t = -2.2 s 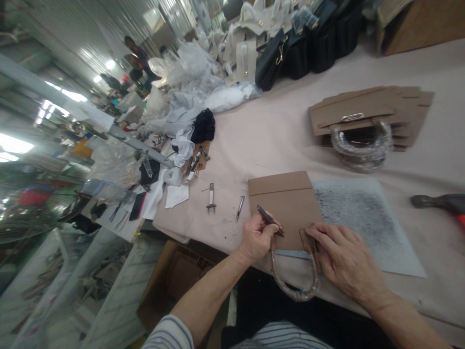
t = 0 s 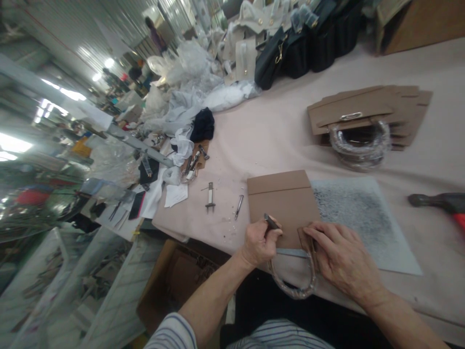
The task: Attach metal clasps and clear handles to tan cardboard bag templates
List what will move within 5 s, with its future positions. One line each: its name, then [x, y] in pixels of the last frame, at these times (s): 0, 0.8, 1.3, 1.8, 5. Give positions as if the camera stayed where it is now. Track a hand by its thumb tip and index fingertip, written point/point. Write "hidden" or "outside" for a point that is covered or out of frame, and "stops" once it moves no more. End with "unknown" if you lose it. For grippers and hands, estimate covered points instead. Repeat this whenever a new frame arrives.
right hand: [318, 242]/[305, 232] [318, 243]/[305, 232] [365, 248]/[358, 238] [357, 246]/[350, 239] unknown

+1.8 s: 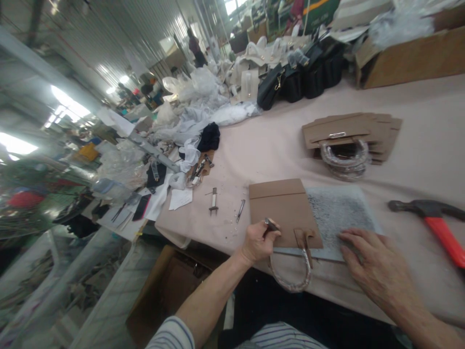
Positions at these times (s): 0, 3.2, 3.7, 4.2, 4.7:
red-handled claw hammer: [437, 226] hidden [333, 221] [369, 221] [409, 221]

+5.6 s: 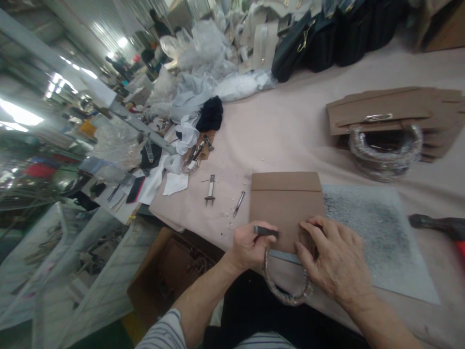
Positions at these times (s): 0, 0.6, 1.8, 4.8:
red-handled claw hammer: [453, 234] [453, 234] [453, 234] outside
flat dark metal punch: [266, 232] [275, 228] [279, 223] [285, 231]
left hand: [274, 232]/[276, 230] [283, 232]/[285, 229] [286, 231]/[287, 229] [292, 237]/[292, 233]
right hand: [302, 239]/[302, 225] [302, 239]/[302, 225] [302, 238]/[302, 225] [447, 265]/[458, 264]

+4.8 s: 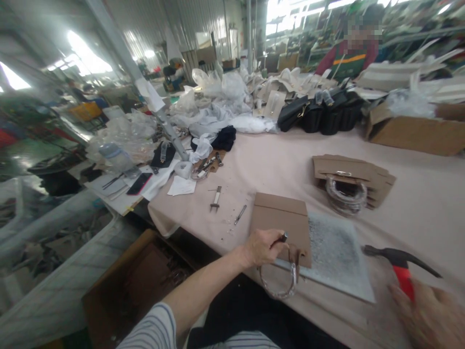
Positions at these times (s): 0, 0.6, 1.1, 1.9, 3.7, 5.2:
red-handled claw hammer: [403, 277] [394, 260] [394, 260] [394, 260] hidden [417, 278]
flat dark metal punch: [281, 238] [243, 201] [244, 209] [231, 214] stops
thin round metal punch: [240, 214] hidden hidden [273, 230] [284, 239] [282, 239]
left hand: [285, 245]/[284, 243] [248, 200]/[246, 204] [243, 213]/[241, 212] [277, 229]/[275, 228] [281, 245]/[283, 244] [283, 245]/[284, 247]
right hand: [375, 274]/[382, 276] [290, 250]/[292, 235] stops

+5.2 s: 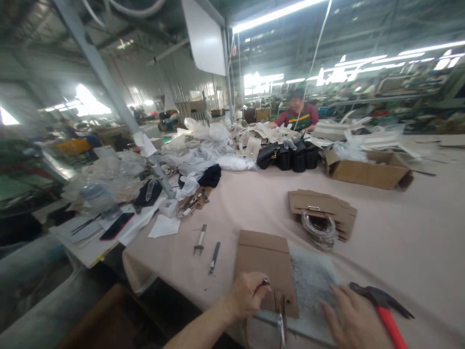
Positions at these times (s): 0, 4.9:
left hand: [266, 290]/[268, 292] [311, 239]/[311, 243]

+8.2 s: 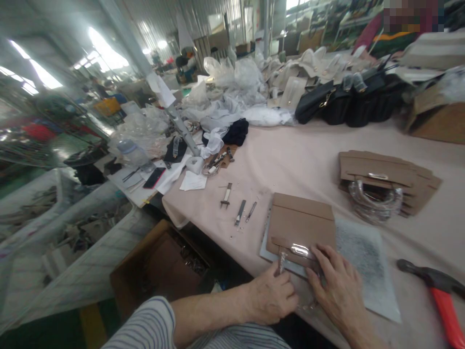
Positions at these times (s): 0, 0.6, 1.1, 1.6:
left hand: [290, 303]/[289, 299] [245, 214]/[242, 213] [229, 200]/[222, 199] [235, 199]/[230, 201]

